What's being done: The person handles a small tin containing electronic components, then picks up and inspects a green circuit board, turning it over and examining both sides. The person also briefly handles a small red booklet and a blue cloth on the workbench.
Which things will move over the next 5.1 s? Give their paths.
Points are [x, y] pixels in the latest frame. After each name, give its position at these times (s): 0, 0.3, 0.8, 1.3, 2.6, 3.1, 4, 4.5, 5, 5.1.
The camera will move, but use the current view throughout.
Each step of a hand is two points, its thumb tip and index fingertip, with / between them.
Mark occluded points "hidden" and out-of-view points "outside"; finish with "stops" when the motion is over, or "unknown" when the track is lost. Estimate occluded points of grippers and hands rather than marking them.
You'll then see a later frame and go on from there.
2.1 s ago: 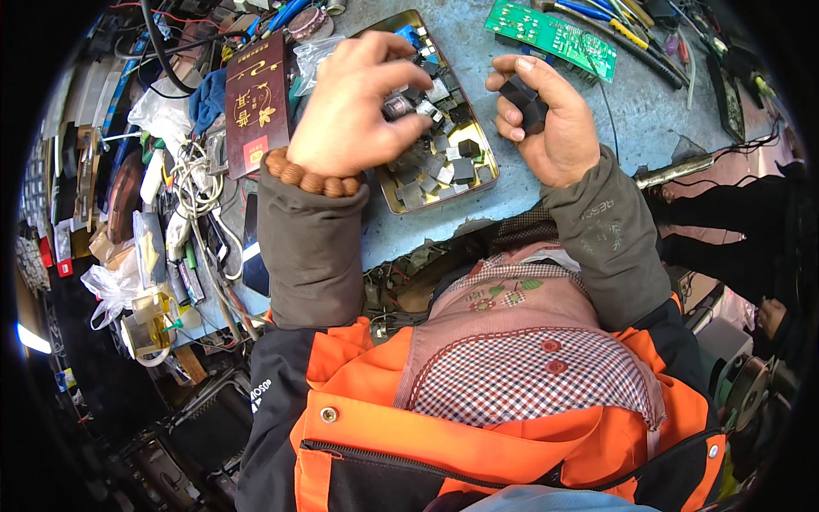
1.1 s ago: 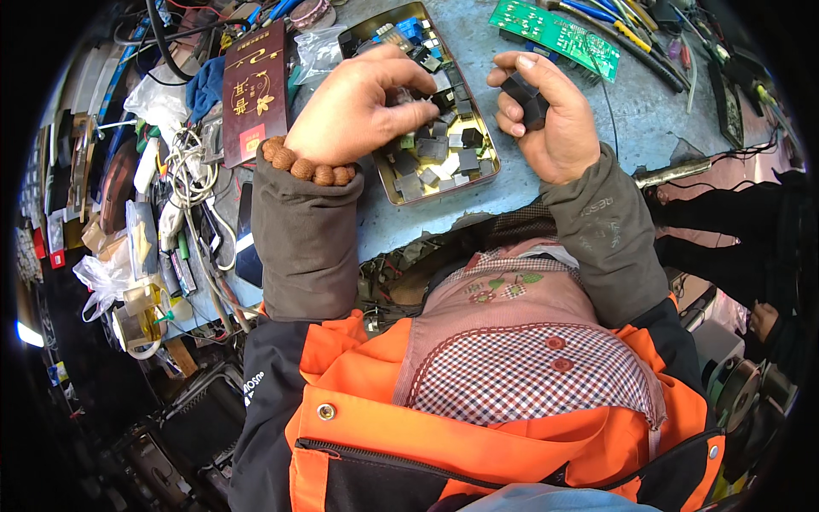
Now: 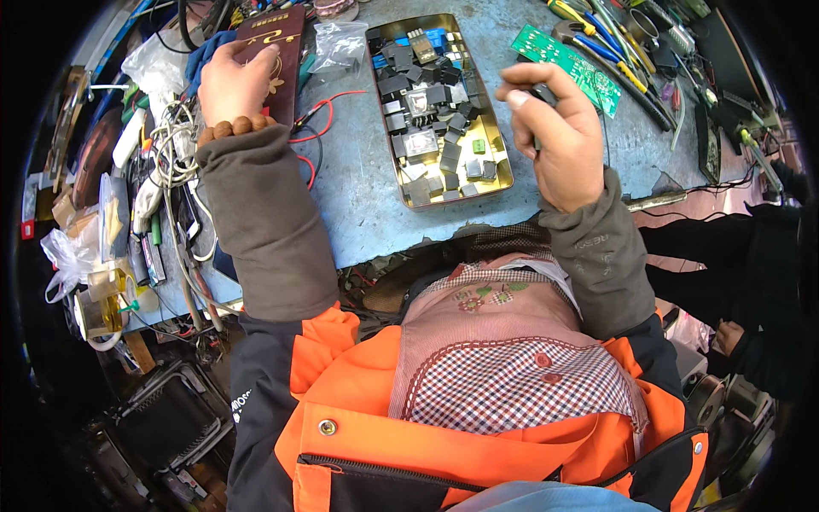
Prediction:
maroon tin lid with gold lettering: [273, 64] [270, 69] [267, 72] [271, 73] [387, 61] [434, 85] [431, 97] [427, 102] [457, 160] [458, 181]
rectangular metal tin of components: [438, 113] [438, 113] [438, 113] [438, 113] [438, 113] [426, 171] [425, 175] [418, 174] [454, 183] [457, 197]
black cube relay: [544, 97] [437, 144] hidden hidden hidden hidden hidden hidden hidden hidden
left hand: [271, 49]/[243, 46] [250, 68]/[215, 74] [247, 69]/[216, 70] [271, 77]/[230, 74] [331, 35]/[347, 28] [378, 88]/[354, 63] [385, 123]/[364, 83] [404, 78]/[371, 41] [434, 176]/[393, 119] [440, 222]/[389, 172]
right hand: [510, 98]/[499, 82] [439, 150]/[418, 125] [520, 139]/[514, 129] [511, 142]/[506, 133] [505, 170]/[528, 111] [466, 196]/[477, 128] [468, 187]/[489, 131] [468, 190]/[484, 151] [497, 263]/[508, 218] [512, 258]/[514, 213]

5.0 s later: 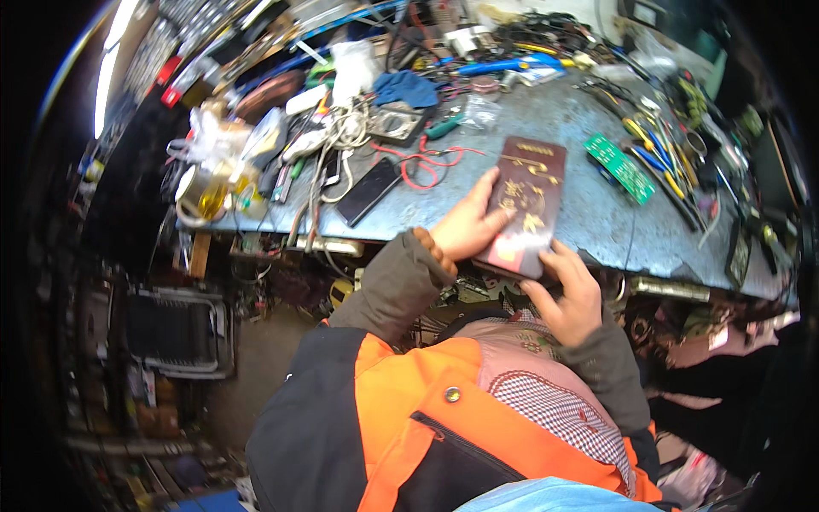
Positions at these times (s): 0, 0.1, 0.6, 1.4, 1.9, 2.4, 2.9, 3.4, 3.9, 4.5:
maroon tin lid with gold lettering: [525, 205] [521, 220] [515, 236] [374, 159] [287, 124] [287, 141] [310, 128] stops
rectangular metal tin of components: [520, 225] [517, 237] [513, 248] [385, 171] [299, 133] [299, 148] [324, 134] stops
green circuit board: [619, 168] [619, 168] [619, 168] [619, 168] [619, 168] [619, 168] [619, 168] [617, 171] [630, 182] [627, 181]
left hand: [508, 212]/[494, 170] [501, 239]/[481, 202] [466, 272]/[491, 257] [317, 208]/[341, 179] [260, 143]/[270, 137] [264, 157]/[266, 166] [551, 115]/[543, 97] [582, 141]/[586, 141] [593, 159]/[599, 154] [593, 154]/[597, 155]
right hand: [530, 281]/[546, 249] [542, 282]/[554, 254] [537, 286]/[551, 255] [592, 316]/[586, 294] [601, 373]/[600, 366] [580, 374]/[584, 367] [598, 311]/[600, 302] [643, 211]/[646, 206] [662, 226]/[667, 215] [643, 224]/[635, 206]

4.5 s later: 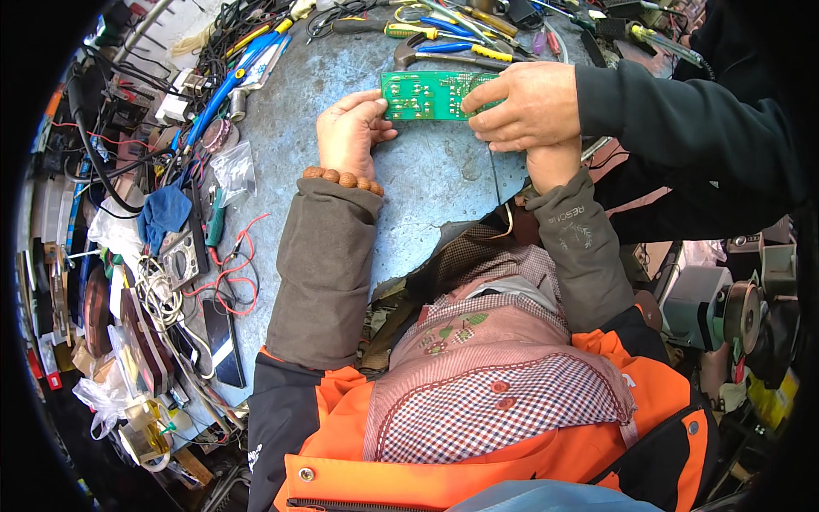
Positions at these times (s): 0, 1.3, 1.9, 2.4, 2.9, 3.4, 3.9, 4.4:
green circuit board: [439, 96] [451, 106] [429, 113] [419, 116] [422, 121] [430, 121] [443, 122] [446, 121]
left hand: [378, 98]/[384, 94] [382, 88]/[387, 97] [364, 90]/[364, 118] [356, 97]/[357, 117] [348, 104]/[346, 135] [359, 104]/[356, 132] [372, 97]/[373, 131] [384, 96]/[395, 124]
right hand: [491, 122]/[468, 111] [531, 108]/[532, 103] [472, 98]/[481, 114] [471, 140]/[469, 132] [457, 139]/[470, 101] [488, 101]/[480, 113] [500, 116]/[494, 102] [512, 116]/[504, 97]

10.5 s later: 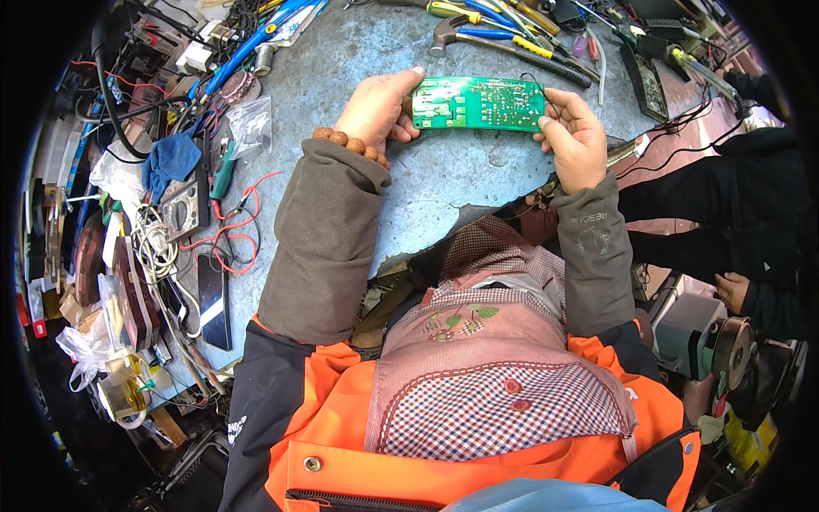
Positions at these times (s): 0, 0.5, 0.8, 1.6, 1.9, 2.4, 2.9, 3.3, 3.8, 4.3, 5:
left hand: [422, 68]/[425, 97] [422, 69]/[425, 96] [422, 68]/[425, 95] [423, 70]/[425, 96] [422, 69]/[425, 95] [422, 71]/[425, 99] [415, 85]/[419, 75] [423, 113]/[420, 89] [430, 142]/[428, 93] stops

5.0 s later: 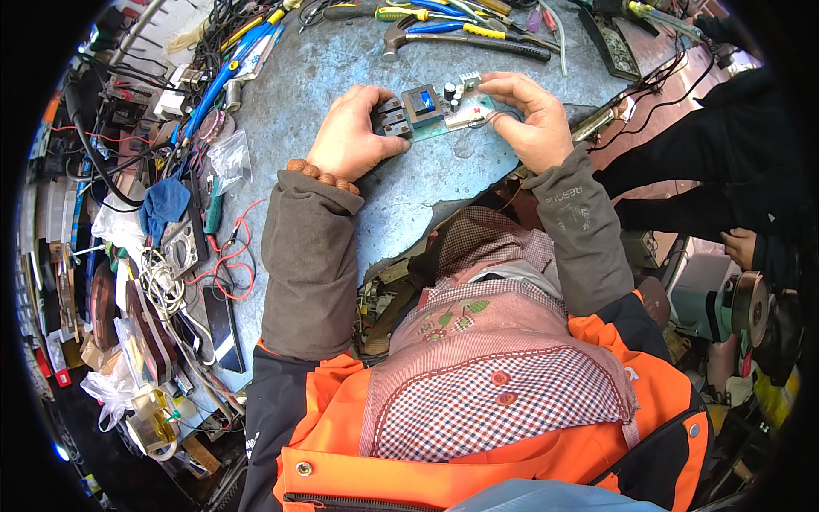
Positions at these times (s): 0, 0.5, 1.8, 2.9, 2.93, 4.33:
left hand: [401, 143]/[390, 100] [399, 141]/[392, 98] [393, 128]/[395, 89] [401, 127]/[404, 57] [402, 127]/[405, 58] [183, 163]/[162, 174]
right hand: [493, 114]/[481, 89] [496, 114]/[483, 91] [499, 110]/[491, 90] [499, 109]/[490, 87] [499, 109]/[490, 87] [479, 143]/[475, 75]

